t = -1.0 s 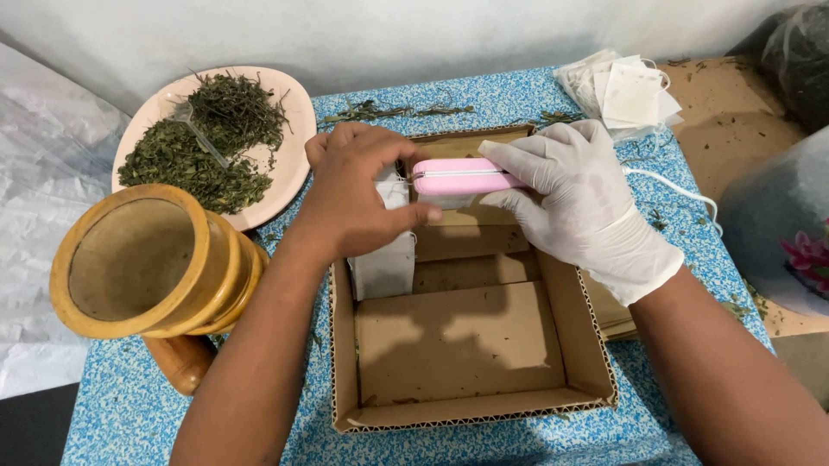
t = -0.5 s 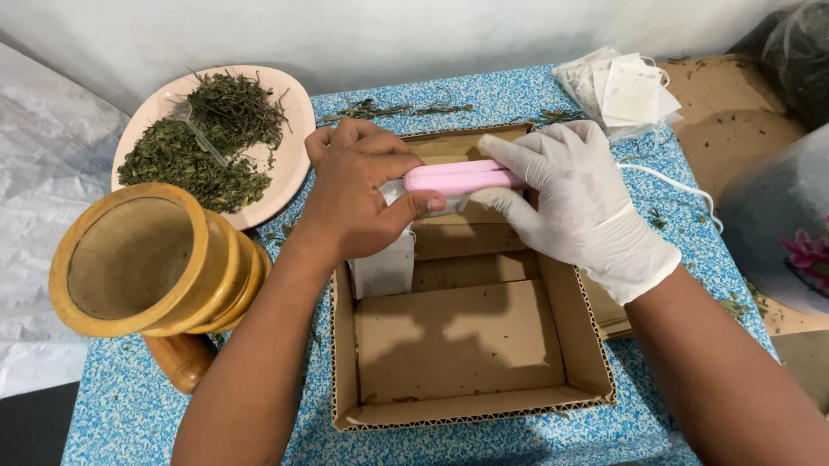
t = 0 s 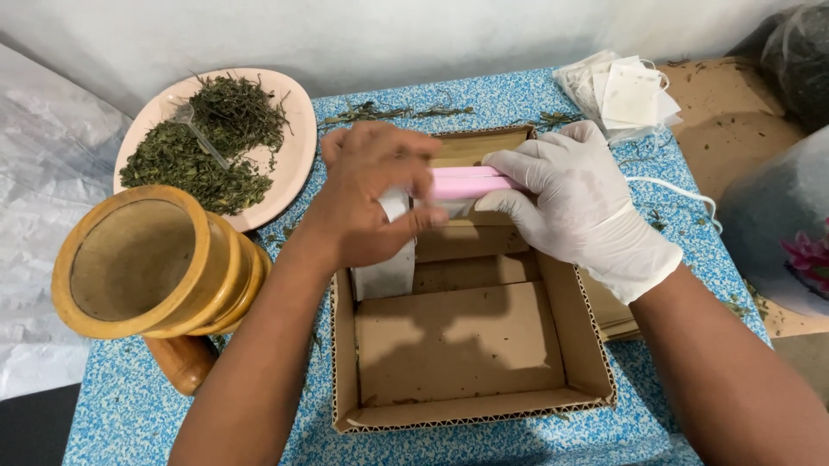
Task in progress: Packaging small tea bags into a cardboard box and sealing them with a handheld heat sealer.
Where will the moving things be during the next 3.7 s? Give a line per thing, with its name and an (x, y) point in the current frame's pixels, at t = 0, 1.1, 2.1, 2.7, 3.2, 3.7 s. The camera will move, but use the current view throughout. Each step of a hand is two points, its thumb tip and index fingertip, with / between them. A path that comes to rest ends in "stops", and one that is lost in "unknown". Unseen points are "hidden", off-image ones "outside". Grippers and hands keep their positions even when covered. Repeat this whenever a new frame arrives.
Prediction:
left hand: (446, 218)/(422, 214) (455, 218)/(454, 230) (458, 224)/(441, 227) (459, 226)/(446, 230) (459, 229)/(439, 230) (460, 239)/(450, 228)
right hand: (482, 191)/(486, 168) (466, 207)/(460, 139) (496, 195)/(478, 139) (528, 188)/(485, 128) (491, 212)/(462, 146) (485, 196)/(466, 134)

